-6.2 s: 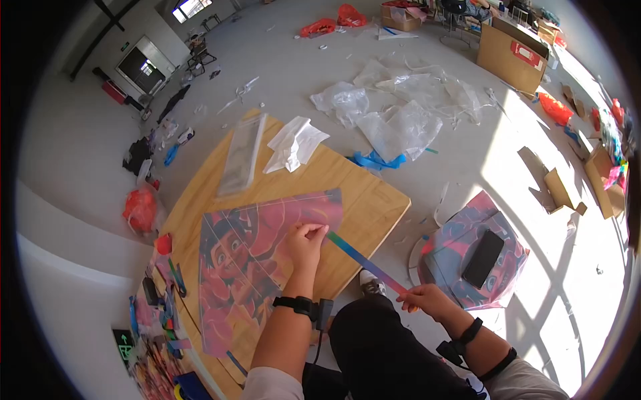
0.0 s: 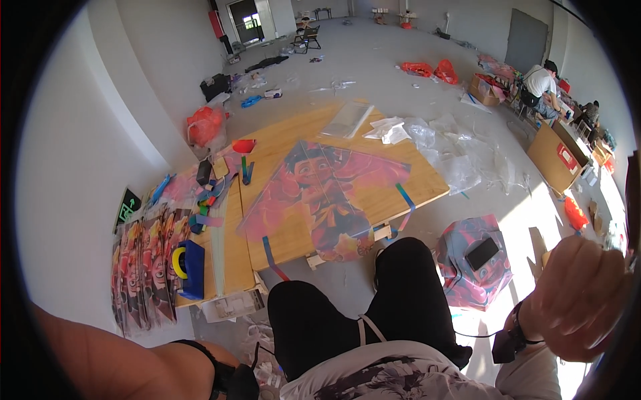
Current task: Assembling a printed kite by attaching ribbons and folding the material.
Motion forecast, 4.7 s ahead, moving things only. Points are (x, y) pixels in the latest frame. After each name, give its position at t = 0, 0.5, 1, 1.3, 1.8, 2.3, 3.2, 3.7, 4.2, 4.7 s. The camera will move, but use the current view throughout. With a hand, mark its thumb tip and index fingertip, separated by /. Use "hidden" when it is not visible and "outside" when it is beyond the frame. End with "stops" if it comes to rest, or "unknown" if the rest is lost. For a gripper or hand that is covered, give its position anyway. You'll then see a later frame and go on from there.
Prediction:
pink cartoon-printed kite: (325, 195) (325, 195) (325, 195) (325, 181) (319, 179) (311, 168) (306, 168) stops

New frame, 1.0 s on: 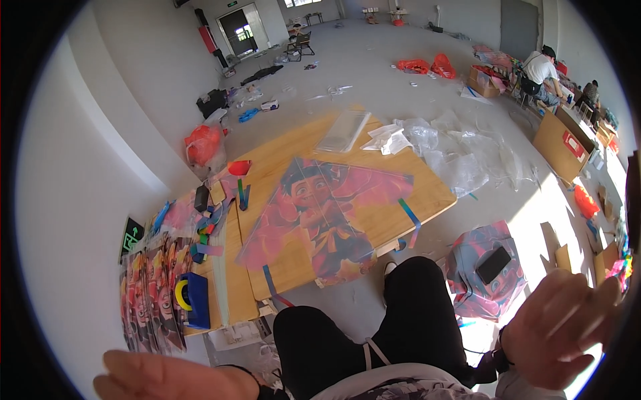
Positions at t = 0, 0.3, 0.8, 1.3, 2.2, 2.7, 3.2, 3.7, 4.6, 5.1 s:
pink cartoon-printed kite: (322, 212) (321, 209) (317, 203) (308, 193) (303, 193) stops
wide long rainbow ribbon: hidden hidden hidden hidden hidden (198, 252) (198, 252) (197, 249) (190, 246) (186, 242)
right hand: (568, 343)/(562, 320) (408, 279)/(403, 275) (408, 281)/(403, 278) (407, 282)/(401, 279) (418, 276)/(413, 278) (426, 271)/(422, 274) (422, 272)/(418, 276) (420, 273)/(415, 276) (416, 275)/(412, 278) (413, 277)/(407, 279)

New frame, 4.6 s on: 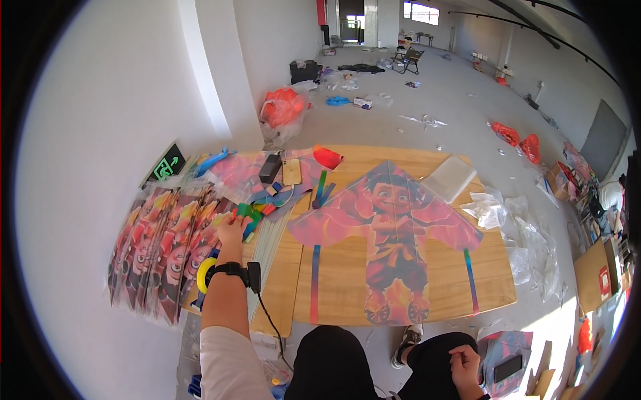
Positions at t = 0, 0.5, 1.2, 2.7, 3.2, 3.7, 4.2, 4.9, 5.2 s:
wide long rainbow ribbon: (238, 216) (237, 210) (183, 130) outside outside outside outside outside outside
left hand: (240, 215)/(241, 214) (233, 201)/(232, 206) (140, 95)/(146, 95) outside/(484, 394) (466, 398)/(477, 370) (454, 388)/(451, 381) (446, 380)/(446, 372) (436, 378)/(453, 362) (419, 390)/(430, 381)
right hand: (456, 354)/(451, 355) (454, 356)/(449, 355) (447, 353)/(443, 352) outside/(484, 396) (468, 390)/(457, 386) (440, 397)/(433, 389) (445, 383)/(444, 380) (430, 386)/(432, 382) (427, 391)/(428, 384)

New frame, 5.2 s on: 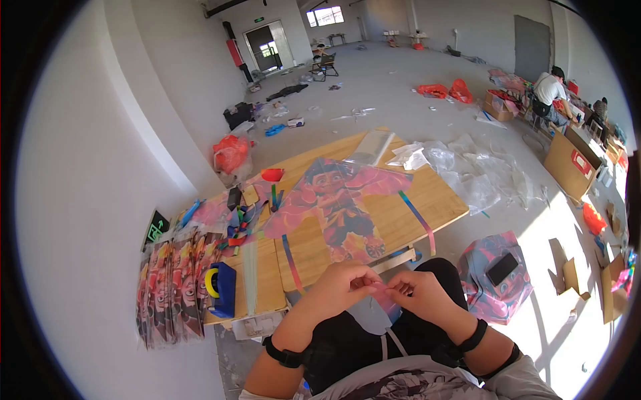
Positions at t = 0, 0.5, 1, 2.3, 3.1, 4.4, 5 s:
wide long rainbow ribbon: (382, 300) (381, 295) (409, 288) (401, 299) (401, 299) (379, 338) (380, 330)
piece of clear tape: hidden hidden hidden hidden (216, 315) (363, 309) (371, 305)
left hand: (373, 289)/(378, 278) (364, 278)/(373, 264) (204, 295)/(201, 289) (205, 314)/(207, 320) (219, 318)/(215, 319) (369, 316)/(364, 308) (368, 310)/(364, 300)
right hand: (390, 295)/(389, 289) (389, 291)/(390, 290) (415, 288)/(416, 286) (408, 295)/(411, 293) (407, 296)/(409, 293) (393, 340)/(395, 336) (392, 336)/(393, 329)

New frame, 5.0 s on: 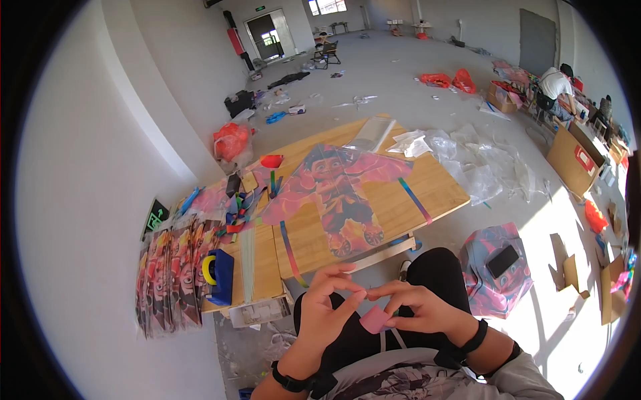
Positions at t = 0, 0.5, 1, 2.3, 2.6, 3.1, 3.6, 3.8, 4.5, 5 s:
wide long rainbow ribbon: (375, 320) (376, 296) (378, 298) (387, 291) (384, 293) (384, 295) (384, 292) stops
piece of clear tape: (366, 294) (370, 286) (372, 290) (379, 277) (375, 279) (375, 285) (374, 278) (375, 276) stops
left hand: (363, 299)/(359, 289) (371, 302)/(339, 252) (374, 302)/(353, 252) (335, 277)/(376, 277) (370, 293)/(362, 260) (372, 292)/(368, 257) (350, 281)/(379, 284) (347, 276)/(376, 278) (340, 276)/(366, 274) (342, 276)/(368, 270)
right hand: (387, 326)/(388, 320) (388, 304)/(386, 294) (387, 293)/(384, 287) (393, 281)/(392, 278) (391, 285)/(391, 280) (390, 288)/(390, 282) (392, 281)/(391, 278) stops

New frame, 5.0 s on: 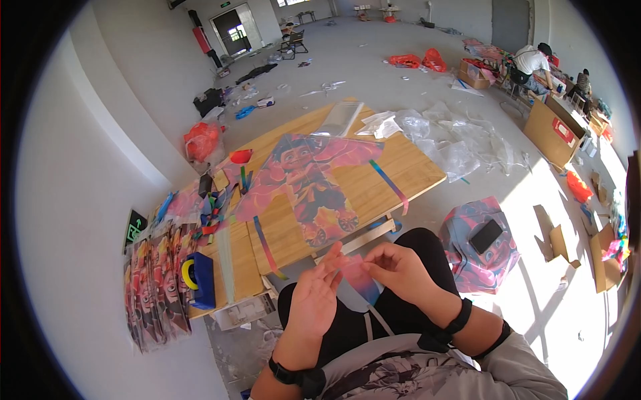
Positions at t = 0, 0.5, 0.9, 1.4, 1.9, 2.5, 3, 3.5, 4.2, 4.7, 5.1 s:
wide long rainbow ribbon: (359, 277) (358, 278) (357, 279) (356, 279) (350, 278) (346, 281) (346, 279) (351, 284) (352, 286) (353, 281) (348, 267)
piece of clear tape: (349, 260) (347, 262) (346, 263) (346, 264) (343, 266) (333, 262) (337, 268) (344, 275) (343, 270) (345, 265) (332, 243)
left hand: (316, 268)/(342, 258) (315, 266)/(337, 259) (314, 265)/(337, 260) (314, 263)/(334, 257) (320, 266)/(333, 258) (335, 269)/(323, 256) (346, 280)/(327, 257) (357, 292)/(340, 261) (339, 273)/(329, 265) (339, 263)/(338, 260) (328, 241)/(325, 238)
right hand: (364, 267)/(364, 264) (364, 269)/(365, 266) (364, 270)/(363, 266) (363, 270)/(363, 267) (359, 280)/(360, 271) (359, 289)/(362, 287) (356, 293)/(358, 274) (358, 283)/(356, 278) (355, 291)/(362, 292) (358, 286)/(360, 284) (351, 276)/(353, 279)

